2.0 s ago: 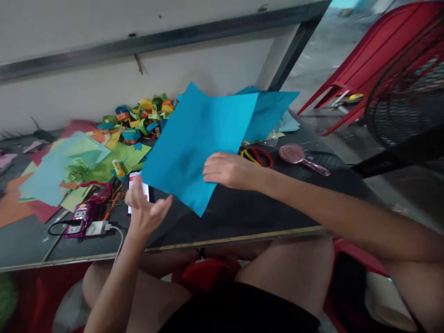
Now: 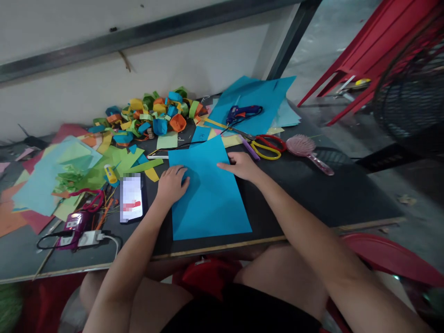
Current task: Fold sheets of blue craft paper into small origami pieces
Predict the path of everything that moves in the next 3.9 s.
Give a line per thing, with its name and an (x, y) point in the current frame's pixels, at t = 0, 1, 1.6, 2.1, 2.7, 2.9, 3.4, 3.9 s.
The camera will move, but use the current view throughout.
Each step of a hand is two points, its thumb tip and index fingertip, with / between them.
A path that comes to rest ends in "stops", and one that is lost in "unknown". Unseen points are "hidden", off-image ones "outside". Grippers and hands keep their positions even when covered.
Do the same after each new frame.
large blue paper sheet: (207, 190) (211, 162) (207, 163) (196, 224) (202, 185) (201, 186) (204, 193) (207, 194)
left hand: (189, 176)/(187, 169) (188, 172)/(169, 150) (179, 169)/(181, 168) (181, 176)/(181, 188) (176, 163)/(180, 170) (182, 167)/(181, 167) (188, 174)/(182, 168) (185, 169)/(186, 169)
right hand: (217, 163)/(223, 165) (246, 148)/(242, 141) (224, 165)/(219, 161) (221, 173)/(210, 177) (205, 179)/(203, 167) (206, 180)/(204, 170) (209, 172)/(207, 170) (209, 171)/(209, 169)

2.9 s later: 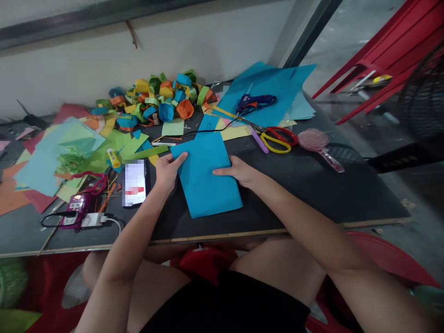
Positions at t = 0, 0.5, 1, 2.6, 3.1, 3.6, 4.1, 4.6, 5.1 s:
large blue paper sheet: (207, 175) (209, 182) (211, 183) (210, 183) (206, 183) (204, 183) (201, 176) (196, 167) (187, 159)
left hand: (188, 154)/(186, 154) (194, 161)/(188, 155) (191, 156)/(191, 157) (183, 152)/(185, 162) (181, 150)/(180, 163) (179, 150)/(176, 163) (171, 148)/(170, 162) (162, 145)/(163, 161) (153, 144)/(156, 160)
right hand: (212, 169)/(209, 159) (216, 161)/(214, 159) (216, 160)/(216, 158) (219, 160)/(219, 161) (223, 149)/(238, 163) (224, 148)/(227, 158) (217, 160)/(217, 163) (215, 166)/(219, 171) (213, 169)/(215, 173)

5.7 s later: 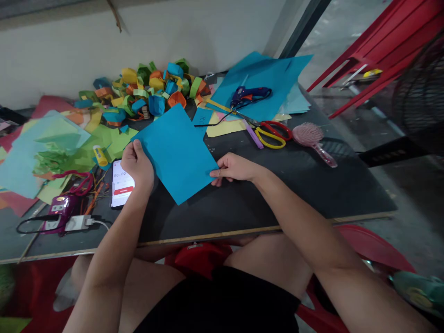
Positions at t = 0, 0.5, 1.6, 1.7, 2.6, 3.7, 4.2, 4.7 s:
large blue paper sheet: (175, 154) (172, 152) (185, 166) (187, 163) (208, 193) (203, 199) (205, 196) (204, 195)
blue paper strip with writing: (202, 117) (202, 117) (202, 117) (202, 117) (198, 120) (189, 174) (189, 180) (194, 170)
left hand: (134, 140)/(142, 152) (130, 138)/(138, 153) (143, 141)/(148, 156) (148, 141)/(152, 154) (184, 167)/(180, 154) (179, 160)/(182, 159) (179, 159)/(180, 154) (177, 159)/(175, 153)

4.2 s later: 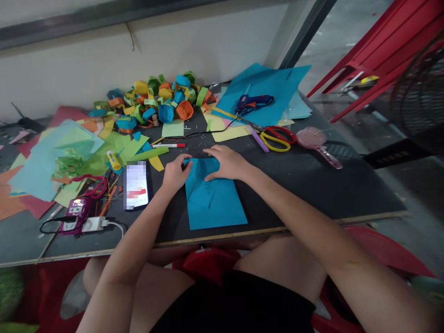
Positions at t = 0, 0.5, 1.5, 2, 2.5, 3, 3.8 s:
large blue paper sheet: (216, 198) (215, 197) (213, 196) (213, 195) (211, 182) (213, 181) (216, 181)
blue paper strip with writing: (203, 180) (208, 171) (212, 161) (213, 161) (212, 151) (213, 149) (217, 147)
left hand: (190, 162)/(190, 158) (188, 162)/(186, 156) (190, 163)/(188, 160) (192, 163)/(189, 161) (185, 154)/(182, 152) stops
right hand: (205, 178)/(202, 152) (218, 156)/(219, 157) (230, 161)/(231, 162) (229, 159)/(231, 160) (228, 149)/(230, 151) (231, 146)/(235, 150) (234, 141)/(238, 148)

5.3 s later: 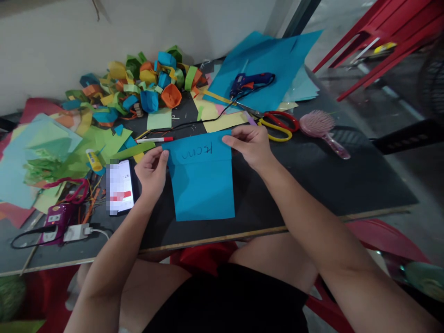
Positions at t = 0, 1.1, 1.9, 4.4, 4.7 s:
large blue paper sheet: (201, 182) (211, 187) (226, 203) (207, 127) (205, 126)
blue paper strip with writing: (197, 149) (198, 154) (190, 190) (168, 154) (167, 154)
yellow-handled scissors: (269, 126) (269, 126) (269, 126) (269, 128) (291, 120)
left hand: (167, 152)/(165, 149) (157, 144)/(165, 141) (195, 174)/(176, 183) (173, 154)/(167, 167) (174, 154)/(169, 166)
right hand: (222, 139)/(228, 143) (216, 142)/(219, 142) (194, 170)/(199, 170) (259, 128)/(268, 127) (267, 124)/(273, 132)

